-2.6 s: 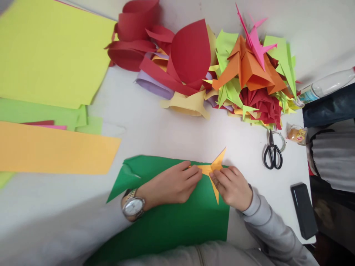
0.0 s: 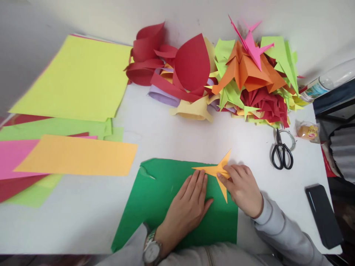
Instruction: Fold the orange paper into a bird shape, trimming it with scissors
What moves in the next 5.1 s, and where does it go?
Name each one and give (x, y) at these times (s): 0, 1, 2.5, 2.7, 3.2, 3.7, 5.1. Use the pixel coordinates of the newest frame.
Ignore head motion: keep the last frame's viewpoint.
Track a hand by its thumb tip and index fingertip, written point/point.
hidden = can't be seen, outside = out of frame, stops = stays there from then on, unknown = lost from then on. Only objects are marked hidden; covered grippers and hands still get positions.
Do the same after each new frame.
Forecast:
left hand: (212, 197)/(207, 177) (206, 191)/(205, 174) (204, 188)/(204, 168) (204, 188)/(204, 169) (203, 188)/(197, 168) (217, 194)/(213, 174) (219, 194)/(220, 177)

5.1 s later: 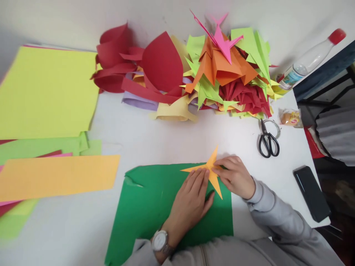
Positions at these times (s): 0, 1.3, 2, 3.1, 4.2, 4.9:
left hand: (211, 191)/(210, 174) (214, 188)/(212, 172) (213, 188)/(213, 170) (212, 187)/(211, 172) (210, 187)/(209, 172) (209, 184)/(209, 172)
right hand: (218, 173)/(210, 172) (217, 167)/(218, 171) (218, 166)/(220, 170) (226, 163)/(223, 164) (217, 165)/(222, 163) (216, 164)/(221, 163)

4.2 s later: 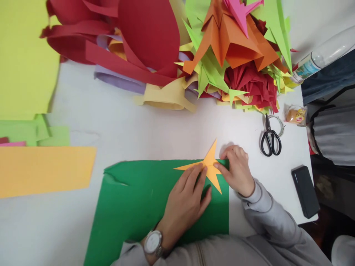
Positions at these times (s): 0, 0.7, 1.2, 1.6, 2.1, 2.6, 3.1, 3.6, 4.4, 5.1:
left hand: (207, 185)/(207, 170) (206, 182)/(206, 169) (207, 181)/(209, 169) (202, 186)/(204, 170) (214, 195)/(211, 174) (216, 195)/(212, 173) (214, 196)/(210, 171) (212, 196)/(209, 171) (208, 188)/(206, 169) (204, 171)/(199, 162)

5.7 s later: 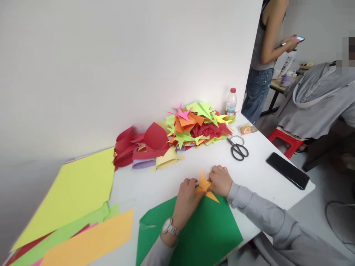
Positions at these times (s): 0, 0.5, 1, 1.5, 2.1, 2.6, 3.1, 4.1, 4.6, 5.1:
orange folded paper bird: (205, 187) (200, 186) (189, 173) (179, 175) (179, 174) (183, 172) stops
left hand: (202, 190)/(199, 183) (202, 189)/(197, 182) (192, 175)/(189, 179) (187, 175)/(185, 185) (185, 171)/(183, 182) (180, 175)/(175, 186) (172, 165)/(172, 172) (152, 162)/(159, 163) (149, 162)/(159, 164) (146, 163)/(156, 174)
right hand: (205, 191)/(210, 181) (204, 191)/(206, 183) (189, 177)/(195, 176) (177, 176)/(195, 177) (181, 170)/(192, 176) (183, 169)/(188, 174) (182, 172)/(189, 175) (181, 170)/(188, 176) (181, 170)/(189, 175) (179, 173)/(190, 178)

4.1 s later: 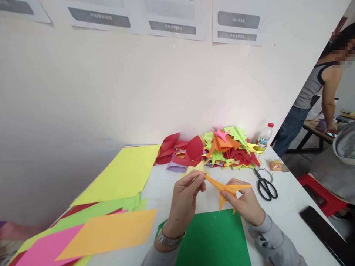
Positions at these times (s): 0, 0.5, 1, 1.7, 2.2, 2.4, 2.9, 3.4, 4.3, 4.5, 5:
orange folded paper bird: (224, 191) (224, 191) (226, 193) (226, 191) (225, 191) (225, 191) (225, 191) (225, 190) (230, 205) (229, 217) (228, 217)
left hand: (205, 175)/(206, 177) (204, 174)/(206, 178) (199, 173)/(203, 187) (205, 174)/(205, 178) (203, 174)/(204, 179) (203, 174)/(204, 179) (200, 175)/(202, 181) (202, 173)/(201, 178) (230, 202)/(226, 209) (228, 215)/(223, 225) (227, 216)/(226, 218)
right hand: (222, 190)/(224, 199) (222, 190)/(225, 199) (222, 194)/(226, 202) (221, 191)/(220, 198) (221, 192)/(221, 200) (221, 192)/(220, 198) (221, 193)/(219, 199) (221, 192)/(220, 199) (226, 209)/(224, 212) (226, 221)/(223, 227) (224, 219)/(222, 224)

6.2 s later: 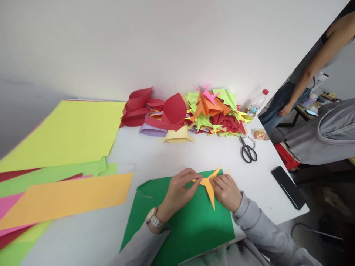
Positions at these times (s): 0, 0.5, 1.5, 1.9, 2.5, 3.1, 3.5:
left hand: (200, 178)/(202, 180) (204, 190)/(208, 189) (206, 179)/(201, 183) (205, 174)/(198, 182) (204, 172)/(197, 177) (198, 169)/(191, 178) (196, 172)/(194, 175)
right hand: (212, 185)/(208, 181) (214, 189)/(212, 187) (213, 179)/(216, 185) (214, 177)/(214, 181) (214, 177)/(216, 179) stops

